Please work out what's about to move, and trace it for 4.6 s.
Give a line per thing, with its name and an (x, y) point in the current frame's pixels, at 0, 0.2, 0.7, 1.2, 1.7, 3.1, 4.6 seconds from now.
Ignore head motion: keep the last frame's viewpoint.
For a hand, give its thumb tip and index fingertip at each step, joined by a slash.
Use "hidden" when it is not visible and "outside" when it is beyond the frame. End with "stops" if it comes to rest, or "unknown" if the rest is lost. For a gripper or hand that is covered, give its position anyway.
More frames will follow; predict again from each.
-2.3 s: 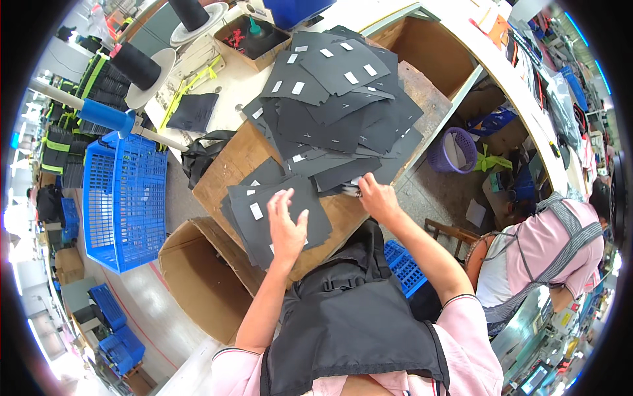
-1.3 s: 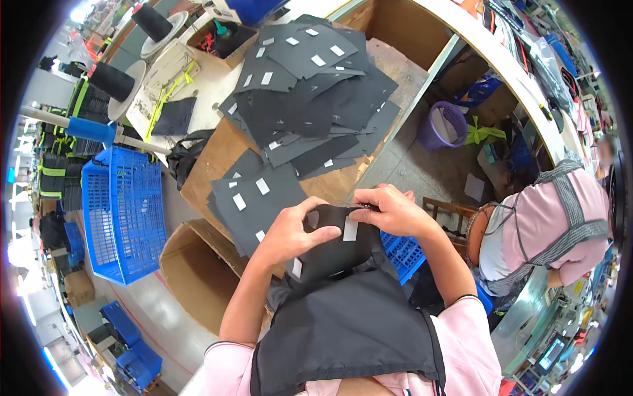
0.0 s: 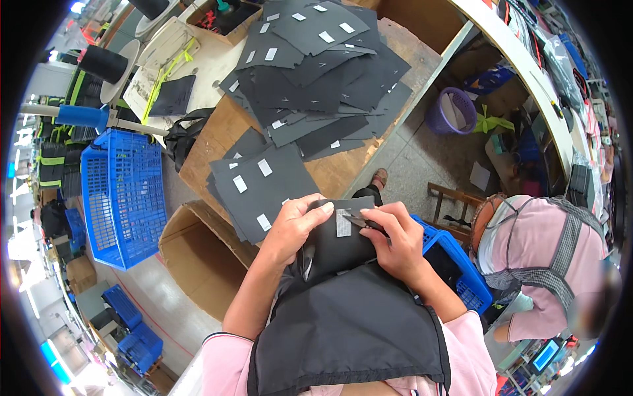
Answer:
black thread snips with orange cord: (364, 223) (368, 220) (364, 200) (352, 215) (344, 221) (395, 188) (362, 189)
dark gray fabric panel with white patches: (338, 238) (337, 237) (320, 241) (306, 239) (307, 242) (328, 221) (338, 224)
left hand: (329, 204)/(333, 216) (329, 202)/(334, 214) (307, 214)/(314, 208) (302, 196)/(303, 215) (305, 194)/(300, 219) (319, 195)/(323, 144) (328, 235)/(339, 170)
right hand: (365, 229)/(367, 213) (368, 224)/(370, 209) (350, 214)/(360, 203) (344, 222)/(345, 201) (343, 229)/(342, 211) (381, 199)/(362, 180) (354, 214)/(365, 204)

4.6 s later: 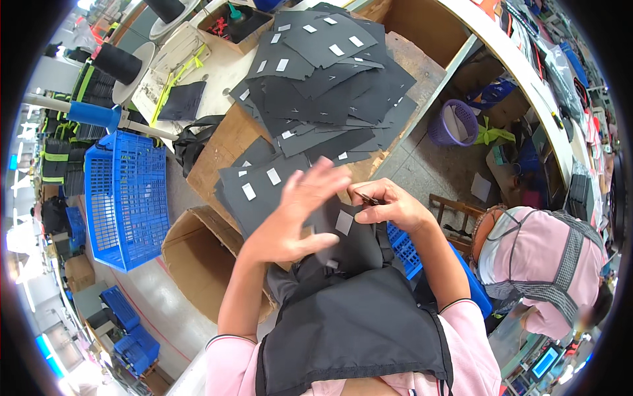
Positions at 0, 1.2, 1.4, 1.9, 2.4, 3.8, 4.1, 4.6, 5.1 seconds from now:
black thread snips with orange cord: (368, 200) (355, 225) (361, 215) (351, 97) (330, 61) (362, 201) (356, 223) (357, 220) (359, 213)
dark gray fabric panel with white patches: (346, 233) (324, 249) (317, 247) (280, 199) (264, 197) stops
dark gray fabric panel with white patches: (329, 39) (329, 39) (329, 39) (329, 39) (318, 40) (317, 244) stops
left hand: (335, 244)/(347, 182) (338, 229)/(335, 216) (324, 225)/(320, 215) (258, 184)/(250, 176) (285, 166)/(267, 145) (323, 204)/(330, 211) stops
right hand: (361, 224)/(371, 214) (359, 232)/(358, 216) (355, 220)/(355, 203) (344, 101)/(349, 91) (327, 61)/(332, 59) (351, 212)/(356, 194) (355, 231)/(356, 211) (355, 228)/(357, 209) (355, 218)/(358, 201)

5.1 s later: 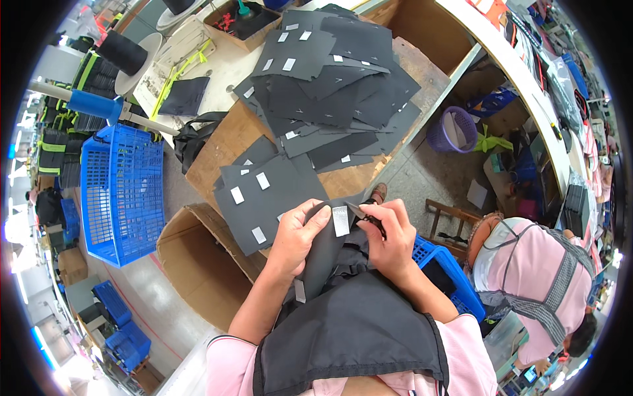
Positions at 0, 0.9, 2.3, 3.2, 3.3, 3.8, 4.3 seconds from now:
black thread snips with orange cord: (366, 217) (372, 204) (352, 226) (366, 217) (352, 226) (348, 223) (347, 225)
dark gray fabric panel with white patches: (323, 247) (310, 241) (311, 247) (314, 243) stops
left hand: (328, 206)/(334, 212) (307, 212)/(317, 212) (312, 218)/(318, 226) (310, 212)/(317, 218) (315, 215)/(318, 220) (312, 212)/(321, 220) (310, 213)/(317, 223)
right hand: (361, 222)/(366, 206) (360, 214)/(366, 195) (346, 232)/(350, 215) (357, 219)/(364, 205) (351, 227)/(356, 214) (345, 229)/(348, 212) (343, 231)/(347, 216)

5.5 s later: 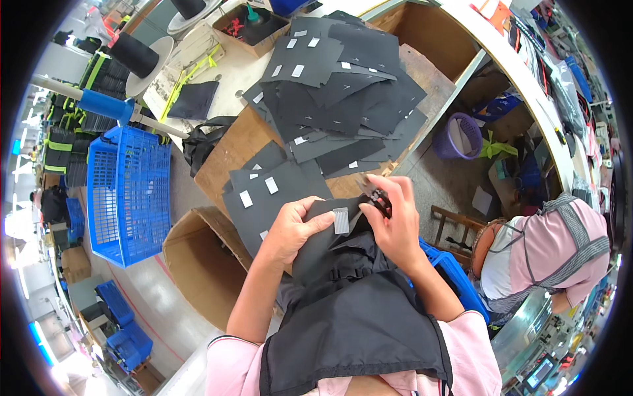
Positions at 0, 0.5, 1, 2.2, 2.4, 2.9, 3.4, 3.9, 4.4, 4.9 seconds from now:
black thread snips with orange cord: (377, 196) (361, 220) (373, 228) (381, 202) (378, 202) (370, 224) (360, 224) (356, 226) (380, 175) (344, 73)
dark gray fabric panel with white patches: (325, 239) (321, 246) (320, 248) (339, 234) (337, 233) (336, 242) (335, 246) (335, 248) (307, 213) (276, 191)
left hand: (334, 215)/(334, 212) (333, 216)/(336, 216) (333, 221)/(337, 220) (317, 205)/(333, 206) (324, 221)/(327, 210) (326, 200)/(325, 213) (326, 204)/(327, 217) (327, 206)/(331, 215) (278, 194)/(273, 183) (282, 190)/(258, 165)
right hand: (365, 205)/(370, 182) (364, 227)/(362, 212) (370, 234)/(371, 217) (365, 206)/(350, 181) (363, 211)/(361, 210) (364, 231)/(369, 209) (359, 229)/(361, 212) (359, 232)/(359, 215) (376, 180)/(379, 169) (323, 74)/(342, 73)

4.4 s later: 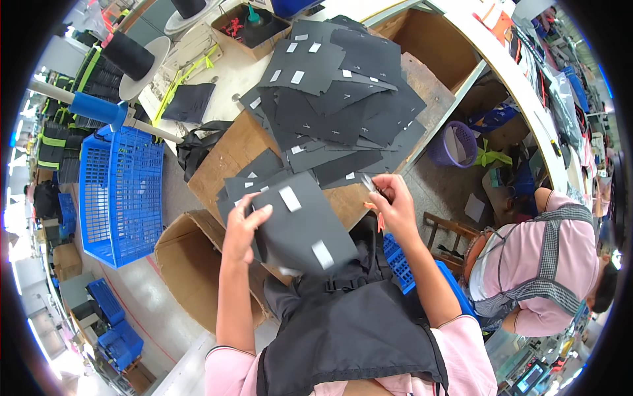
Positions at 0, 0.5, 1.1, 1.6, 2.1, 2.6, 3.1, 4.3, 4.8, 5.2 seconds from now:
black thread snips with orange cord: (375, 189) (340, 83) (398, 166) (433, 221) (357, 232) (364, 236) (386, 219) (363, 240) (359, 246) (370, 235)
dark gray fabric panel with white patches: (302, 226) (269, 204) stops
dark gray fabric panel with white patches: (302, 63) (295, 63) (329, 148) (331, 213) (330, 267) (326, 270) (336, 267) (325, 277) (329, 281) (327, 268)
left hand: (273, 207)/(268, 195) (276, 202)/(252, 176) (268, 162)/(313, 158) (332, 197)/(335, 198) (329, 215)/(335, 225) (329, 223)/(337, 228) (322, 219)/(326, 226) (333, 244)/(328, 232) (340, 249)/(341, 247) (323, 231)/(319, 219)
right hand: (371, 194)/(374, 184) (319, 83)/(339, 83) (386, 180)/(382, 173) (423, 210)/(424, 214) (357, 237)/(362, 223) (362, 242)/(368, 229) (377, 220)/(373, 204) (371, 245)/(367, 230) (375, 253)/(365, 238) (374, 239)/(376, 228)

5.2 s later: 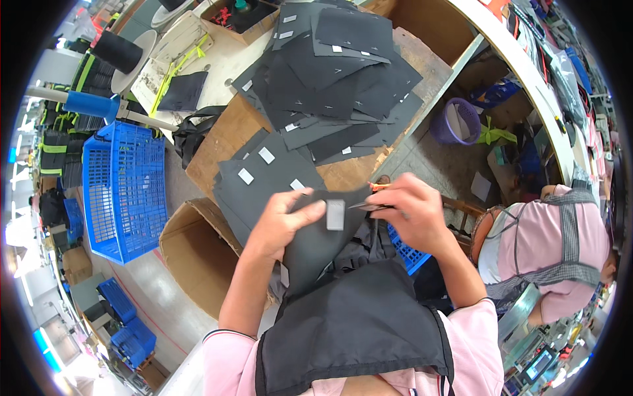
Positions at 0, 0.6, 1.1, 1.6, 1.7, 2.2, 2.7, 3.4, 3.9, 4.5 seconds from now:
black thread snips with orange cord: (372, 207) (388, 172) (359, 180) (368, 213) (366, 208) (387, 197) (375, 189) (357, 204) (370, 119) (365, 80)
dark gray fabric panel with white patches: (318, 238) (311, 181) (346, 237) (331, 226) (329, 229) (338, 227) (341, 232) (335, 227) (279, 183) (280, 186)
left hand: (321, 203)/(318, 192) (269, 200)/(272, 180) (345, 220)/(340, 194) (337, 209)/(331, 189) (337, 211)/(332, 189) (329, 213)/(335, 197) (343, 208)/(342, 199) (333, 208)/(333, 201) (244, 177)/(237, 173) (240, 186)/(233, 182)
right hand: (376, 212)/(377, 199) (365, 184)/(367, 178) (341, 195)/(338, 185) (367, 221)/(372, 202) (367, 220)/(371, 201) (379, 208)/(376, 172) (359, 201)/(367, 210) (364, 211)/(363, 197) (360, 126)/(361, 125) (353, 77)/(360, 82)

